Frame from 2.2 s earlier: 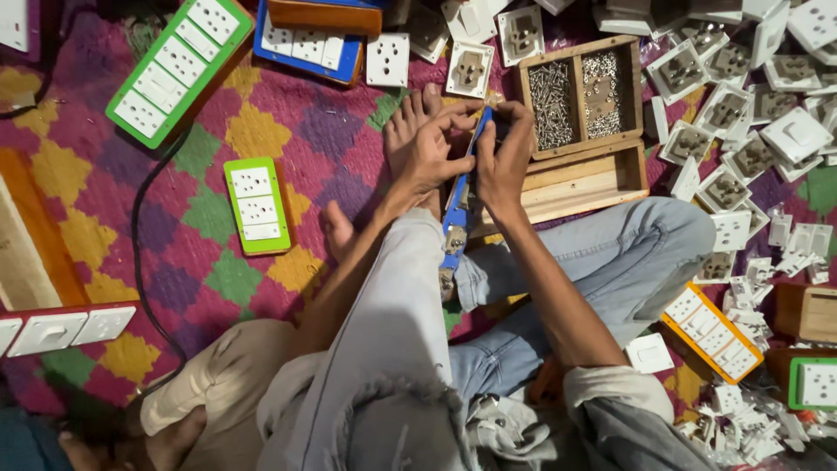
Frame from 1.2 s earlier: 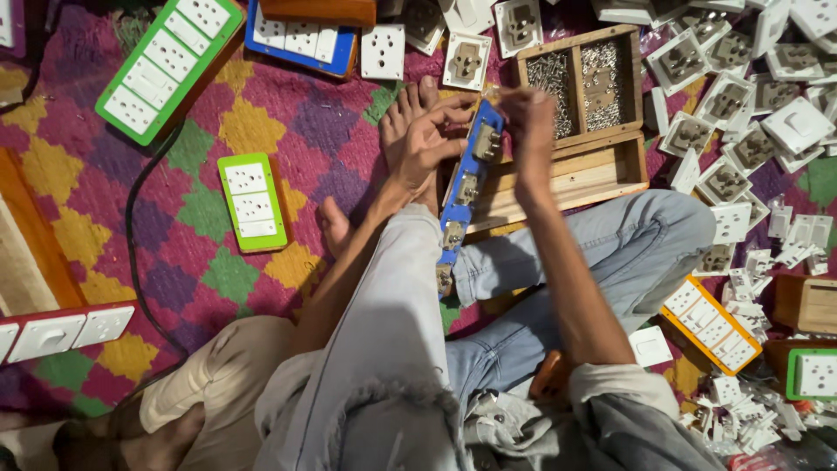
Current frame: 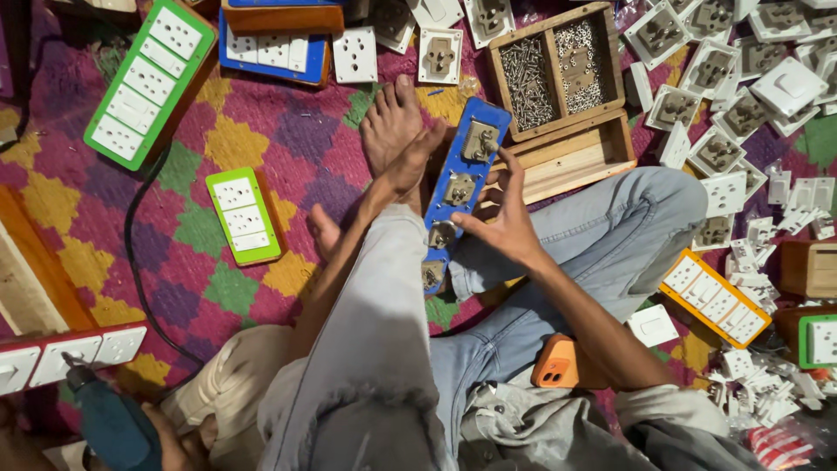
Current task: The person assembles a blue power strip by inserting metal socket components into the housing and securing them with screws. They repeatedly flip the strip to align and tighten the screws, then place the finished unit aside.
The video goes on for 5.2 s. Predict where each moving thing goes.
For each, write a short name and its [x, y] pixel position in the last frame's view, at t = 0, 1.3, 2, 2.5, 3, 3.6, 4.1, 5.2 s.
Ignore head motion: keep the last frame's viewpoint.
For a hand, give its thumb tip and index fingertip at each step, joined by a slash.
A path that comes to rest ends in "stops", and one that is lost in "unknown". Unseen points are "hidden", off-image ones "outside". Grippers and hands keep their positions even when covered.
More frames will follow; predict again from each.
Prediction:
blue power strip faceplate with four white modules: [456, 199] [471, 204] [467, 204] [469, 204] [469, 204] [473, 204] [469, 203] [530, 215]
left hand: [454, 114]/[401, 88] [471, 159]/[470, 147] [466, 168]/[451, 120] [469, 166]/[464, 128] [469, 163]/[465, 151] [473, 169]/[453, 125] [471, 166]/[466, 125] [470, 227]/[486, 149]
right hand: [454, 215]/[498, 147] [539, 103]/[525, 94] [534, 89]/[547, 94] [534, 122]/[536, 119] [501, 167]/[494, 160] [498, 159]/[506, 145] [494, 165]/[493, 158] [556, 214]/[521, 190]

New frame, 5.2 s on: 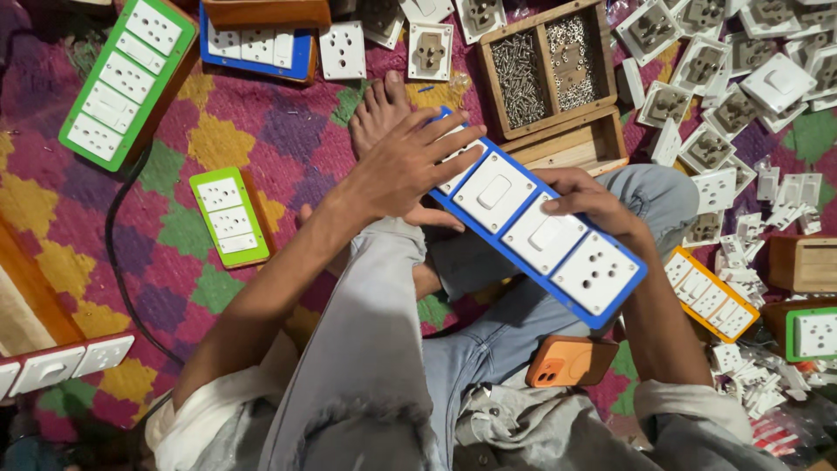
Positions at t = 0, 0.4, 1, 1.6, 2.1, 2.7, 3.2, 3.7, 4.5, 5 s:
blue power strip faceplate with four white modules: [523, 215] [570, 153] [420, 58] [423, 55] [401, 57] stops
left hand: [463, 228]/[479, 148] [463, 206]/[465, 140] [373, 97]/[445, 104] [368, 90]/[398, 81] [400, 98]/[441, 104] [426, 127]/[433, 116] [433, 139]/[436, 122] stops
right hand: [550, 214]/[514, 189] [592, 123]/[532, 138] [566, 72]/[567, 54] [565, 86]/[567, 78] [506, 107]/[517, 104] [450, 117]/[451, 103] [442, 117]/[436, 109] [448, 136]/[445, 121] stops

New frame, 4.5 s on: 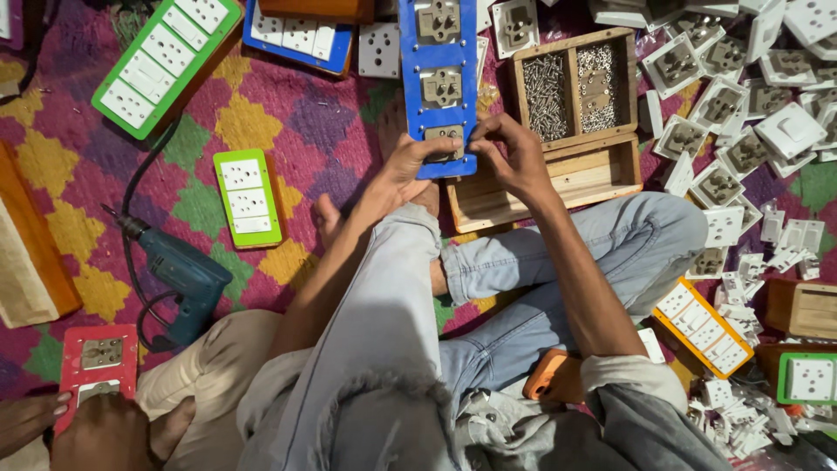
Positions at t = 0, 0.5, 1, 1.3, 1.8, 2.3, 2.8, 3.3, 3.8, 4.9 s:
blue power strip faceplate with four white modules: [439, 63] [442, 63] [443, 63] [442, 64] [494, 53] [499, 83] [491, 91] stops
left hand: [455, 145]/[458, 132] [455, 146]/[459, 133] [454, 146]/[458, 132] [452, 143]/[459, 131] [473, 135]/[434, 87] [493, 166]/[494, 136] [484, 178]/[480, 135] [480, 180]/[468, 137] [480, 180]/[473, 135] [482, 180]/[474, 131]
right hand: [470, 143]/[471, 128] [472, 141]/[471, 124] [469, 142]/[470, 125] [471, 144]/[475, 124] [473, 148]/[498, 97] [545, 122]/[549, 115] [554, 123]/[547, 117] [542, 125]/[540, 119] [540, 119]/[542, 106] [508, 190]/[508, 184]

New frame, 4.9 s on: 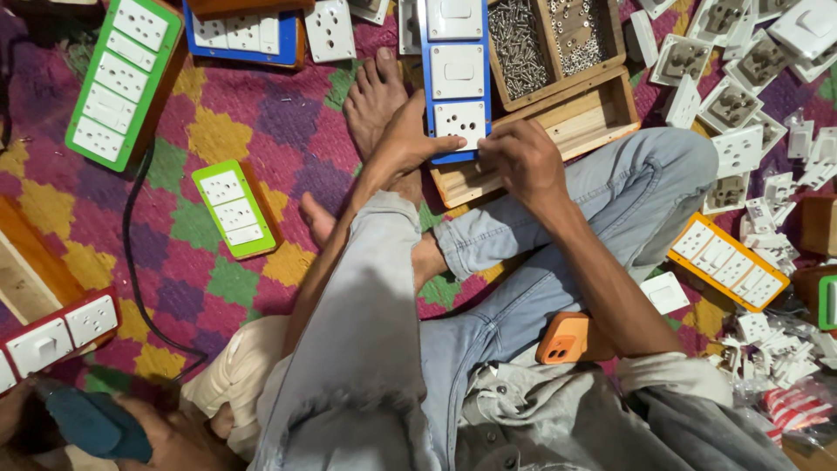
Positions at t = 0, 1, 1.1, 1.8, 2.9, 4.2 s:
blue power strip faceplate with four white modules: [458, 46] [493, 50] [518, 44] [451, 172] stops
left hand: [463, 145]/[447, 94] [416, 70]/[448, 100] [395, 62]/[428, 123] [420, 69]/[386, 64] [406, 76]/[374, 38] [396, 69]/[374, 42]
right hand: [489, 151]/[487, 145] [541, 67]/[551, 49] [605, 14]/[595, 18] [477, 72]/[476, 73] [572, 1]/[570, 4] [459, 76]/[456, 65]

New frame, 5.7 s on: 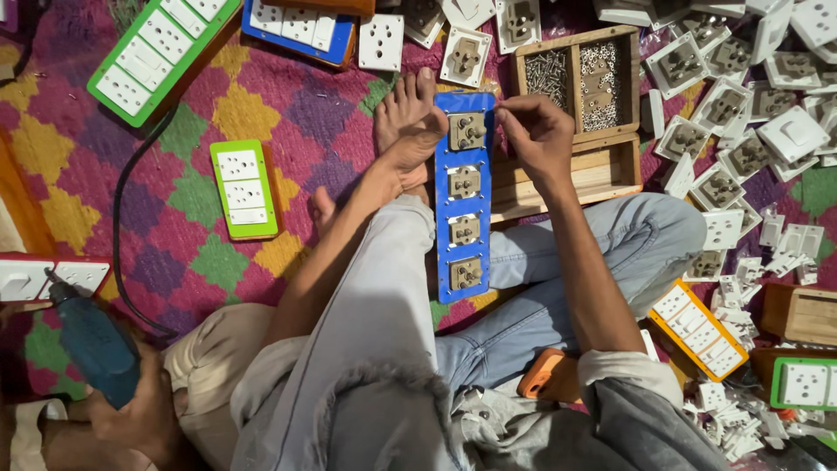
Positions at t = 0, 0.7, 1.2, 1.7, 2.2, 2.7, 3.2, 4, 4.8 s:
left hand: [451, 101]/[421, 67] [443, 100]/[419, 67] [431, 105]/[424, 69] [433, 120]/[461, 105] [434, 116]/[462, 102] [432, 113]/[443, 91] [438, 113]/[462, 109] [438, 111]/[452, 105] [434, 110]/[443, 87]
right hand: [501, 113]/[502, 106] [490, 111]/[489, 103] [528, 101]/[528, 92] [480, 101]/[482, 92] [466, 87]/[468, 75] [473, 98]/[466, 86] [466, 90]/[465, 74] [485, 110]/[482, 101] [468, 106]/[463, 100]

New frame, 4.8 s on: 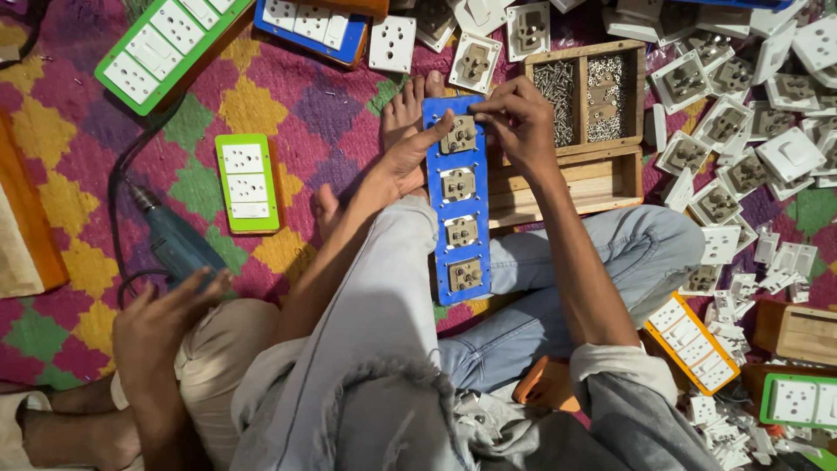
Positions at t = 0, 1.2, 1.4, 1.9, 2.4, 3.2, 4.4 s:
blue power strip faceplate with four white modules: [459, 200] [459, 203] [458, 204] [459, 202] [459, 201] [569, 149] [554, 214]
left hand: [443, 114]/[451, 92] [445, 115]/[446, 81] [434, 111]/[451, 89] [397, 95]/[448, 83] [397, 88]/[447, 69] [465, 134]/[463, 107] [589, 207]/[605, 126]
right hand: [477, 112]/[472, 106] [483, 123]/[483, 118] [483, 125]/[478, 112] [485, 119]/[492, 109] [452, 265]/[485, 192] [695, 170]/[647, 156] [517, 245]/[504, 235]

